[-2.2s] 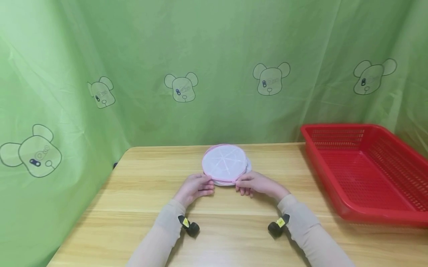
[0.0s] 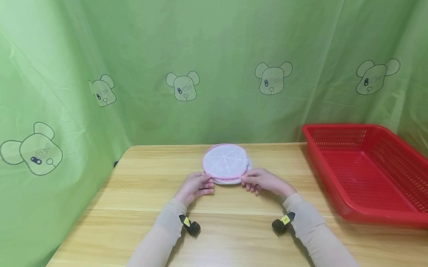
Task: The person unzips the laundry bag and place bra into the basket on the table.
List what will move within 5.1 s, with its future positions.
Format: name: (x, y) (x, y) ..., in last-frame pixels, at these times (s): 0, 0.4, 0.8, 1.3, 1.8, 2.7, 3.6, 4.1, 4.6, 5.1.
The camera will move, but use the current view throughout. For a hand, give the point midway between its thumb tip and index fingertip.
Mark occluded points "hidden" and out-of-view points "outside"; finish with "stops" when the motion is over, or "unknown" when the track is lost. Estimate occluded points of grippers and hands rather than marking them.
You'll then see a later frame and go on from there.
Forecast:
right hand: (253, 181) (253, 181) (254, 180) (253, 182) (250, 184) (246, 188) (250, 183) (252, 182) stops

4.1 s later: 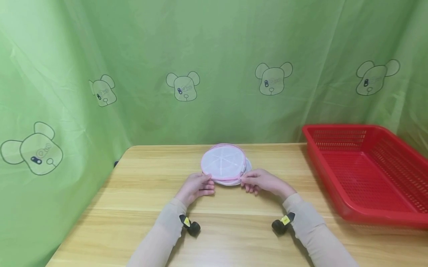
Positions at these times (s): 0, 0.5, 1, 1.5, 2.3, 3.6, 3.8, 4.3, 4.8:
left hand: (223, 177) (223, 177) (223, 176) (216, 171) (205, 164) (214, 158) stops
right hand: (252, 182) (255, 179) (254, 180) (256, 177) (259, 165) (225, 165) (225, 167) (229, 168) (230, 169)

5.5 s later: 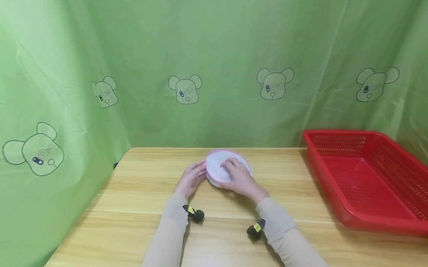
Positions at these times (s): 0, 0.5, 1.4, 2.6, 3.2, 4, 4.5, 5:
right hand: (230, 174) (231, 172) (234, 169) (241, 162) (246, 158) (254, 153) (264, 152) (275, 149)

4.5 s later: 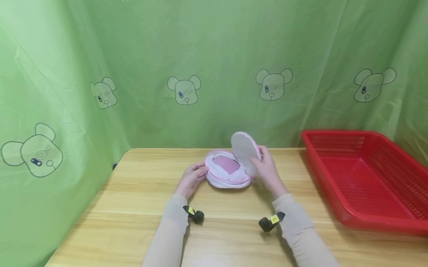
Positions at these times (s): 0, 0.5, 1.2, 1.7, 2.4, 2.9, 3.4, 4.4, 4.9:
round white mesh laundry bag with pink zipper: (231, 165) (234, 164) (237, 163) (239, 162) (240, 163) (241, 164) (242, 165) stops
right hand: (263, 152) (274, 149) (281, 147) (287, 147) (292, 147) (293, 149) (296, 153) (299, 158) (300, 161)

